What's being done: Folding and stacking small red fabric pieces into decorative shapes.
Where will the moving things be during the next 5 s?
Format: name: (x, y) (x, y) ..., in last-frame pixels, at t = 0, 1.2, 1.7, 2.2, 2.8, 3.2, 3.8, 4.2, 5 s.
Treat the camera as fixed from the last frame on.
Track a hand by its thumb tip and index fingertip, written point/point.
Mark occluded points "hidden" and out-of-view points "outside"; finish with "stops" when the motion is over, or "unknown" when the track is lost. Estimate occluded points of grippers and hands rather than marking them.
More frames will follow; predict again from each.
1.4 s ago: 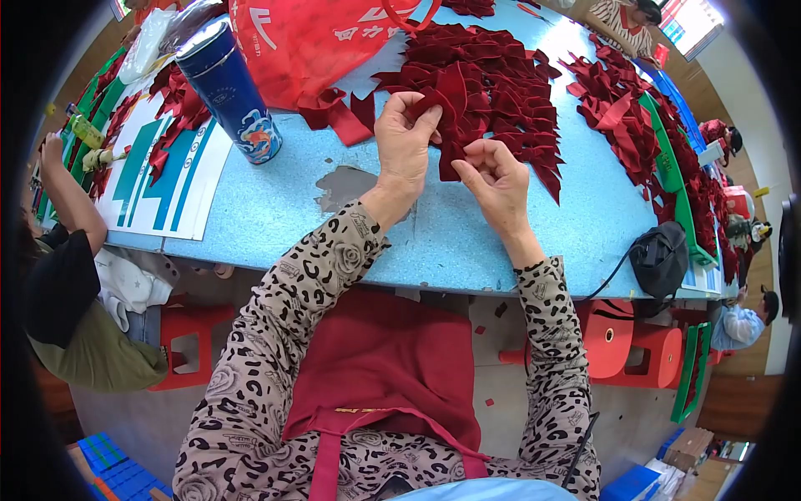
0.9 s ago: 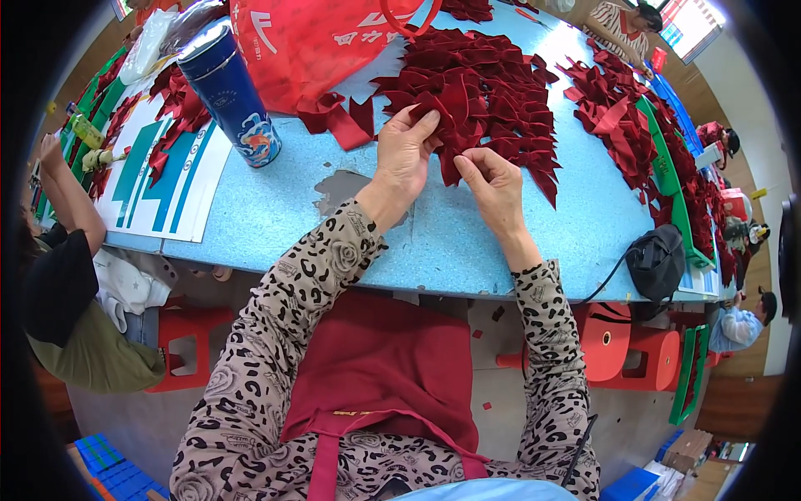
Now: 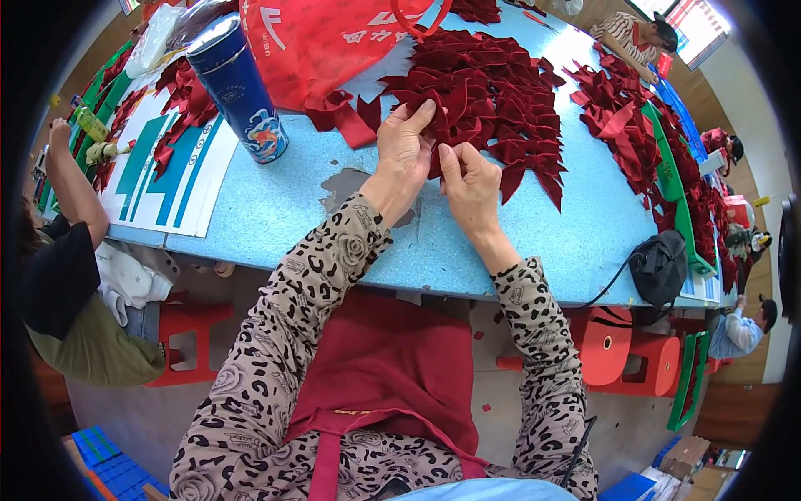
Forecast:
red velvet ribbon: (444, 132) (441, 127) (461, 140) (480, 140) (493, 140) (489, 141) (507, 156) (525, 163) (527, 185)
left hand: (429, 101)/(427, 96) (435, 101)/(434, 91) (458, 114)/(456, 109) (481, 149)/(478, 139) (477, 161)/(483, 138) (487, 151)/(493, 145) (498, 159)/(502, 158) (511, 179)/(513, 176) (519, 199)/(509, 197)
right hand: (441, 148)/(446, 167) (491, 139)/(484, 142) (469, 142)/(461, 139) (497, 141)/(491, 136) (506, 142)/(508, 138) (495, 141)/(493, 139) (529, 140)/(524, 147) (567, 149)/(562, 153) (613, 177)/(608, 182)

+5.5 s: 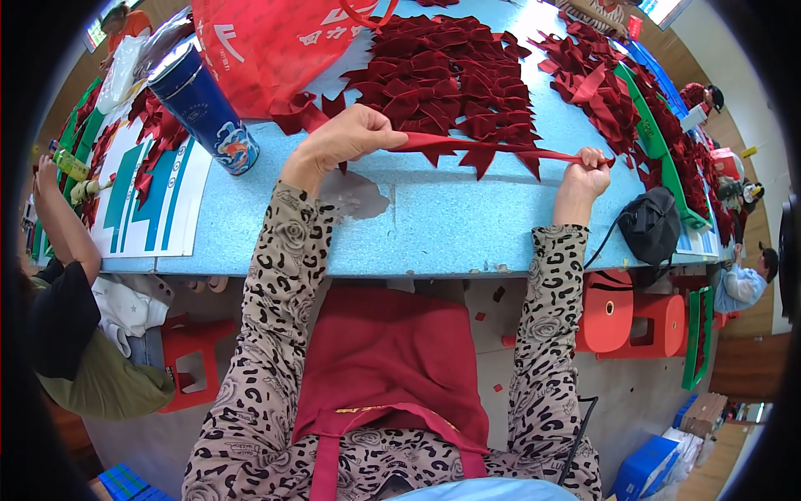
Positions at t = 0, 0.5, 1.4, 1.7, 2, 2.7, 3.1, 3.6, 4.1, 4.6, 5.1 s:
red velvet ribbon: (463, 145) (467, 167) (434, 185) (426, 176) (434, 153) (431, 139) (421, 137) (476, 185) (539, 191) (556, 210) (583, 210)
left hand: (407, 134)/(381, 148) (422, 131)/(407, 143) (400, 152)/(393, 155) (389, 145)/(377, 152) (387, 136)/(378, 140) (374, 127)/(369, 137) (349, 100)/(345, 115) (427, 167)/(415, 173) (472, 185)/(465, 191) (485, 221)/(473, 224) (512, 222)/(500, 224)
right hand: (603, 155)/(600, 158) (647, 173)/(639, 158) (406, 176)/(414, 185) (436, 189)/(449, 205) (492, 169)/(492, 174) (515, 156)/(510, 151) (523, 190)/(533, 174) (609, 191)/(608, 186) (476, 230)/(495, 176) (519, 258)/(535, 210) (601, 227)/(615, 200)

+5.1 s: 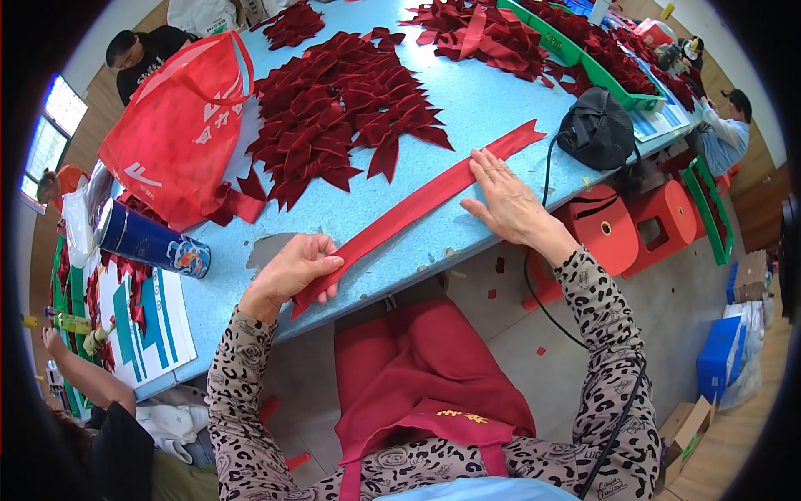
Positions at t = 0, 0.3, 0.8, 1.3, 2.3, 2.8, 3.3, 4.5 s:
red velvet ribbon: (423, 200) (442, 199) (401, 235) (376, 235) (383, 228) (354, 249) (348, 252) (331, 291)
left hand: (343, 259)/(335, 266) (353, 262)/(346, 268) (325, 290)/(318, 295) (312, 282)/(307, 288) (319, 279)/(310, 286) (282, 298)/(278, 311) (268, 309)/(268, 322) (290, 329)/(290, 305)
right hand: (463, 201)/(477, 159) (495, 170)/(519, 139) (485, 158)/(516, 128) (319, 326)/(314, 269) (466, 180)/(484, 147) unknown

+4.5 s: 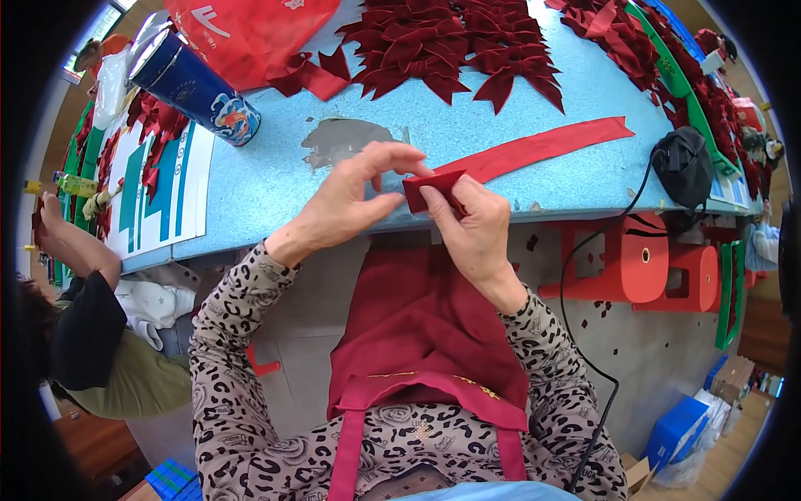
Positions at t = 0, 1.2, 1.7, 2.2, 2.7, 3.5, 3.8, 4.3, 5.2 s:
red velvet ribbon: (494, 162) (464, 160) (542, 145) (574, 107) (552, 118) (539, 125) (531, 113) (549, 62) (496, 33)
left hand: (400, 194)/(417, 160) (407, 179)/(406, 156) (442, 181)/(463, 157) (459, 170)/(501, 139) (455, 219)/(472, 140) (438, 242)/(454, 151) (438, 223)/(451, 141) (467, 65)/(463, 19) (433, 22)/(432, 28)
right hand: (425, 191)/(433, 191) (458, 152)/(478, 156) (492, 151)/(511, 131) (543, 111)/(563, 66) (469, 215)/(494, 123) (474, 132)/(485, 112) (474, 127)/(486, 110) (467, 62)/(481, 50) (447, 23)/(457, 21)

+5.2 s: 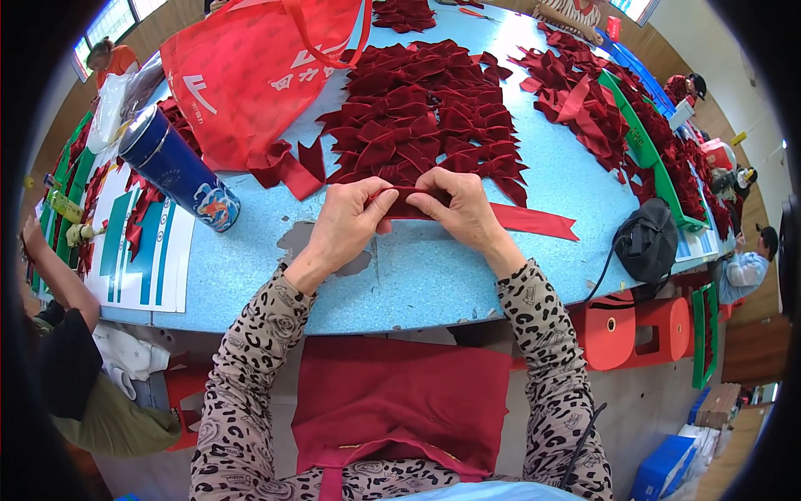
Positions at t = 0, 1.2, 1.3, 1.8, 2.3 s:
red velvet ribbon: (457, 209) (445, 218) (443, 219) (433, 225) (416, 234)
left hand: (396, 198)/(396, 201) (381, 195)/(381, 204) (378, 194)/(378, 206) (352, 183)/(359, 192) (371, 233)/(367, 224)
right hand: (410, 199)/(421, 192) (410, 210)/(424, 202) (410, 210)/(423, 203) (402, 214)/(416, 208) (383, 229)/(395, 221)

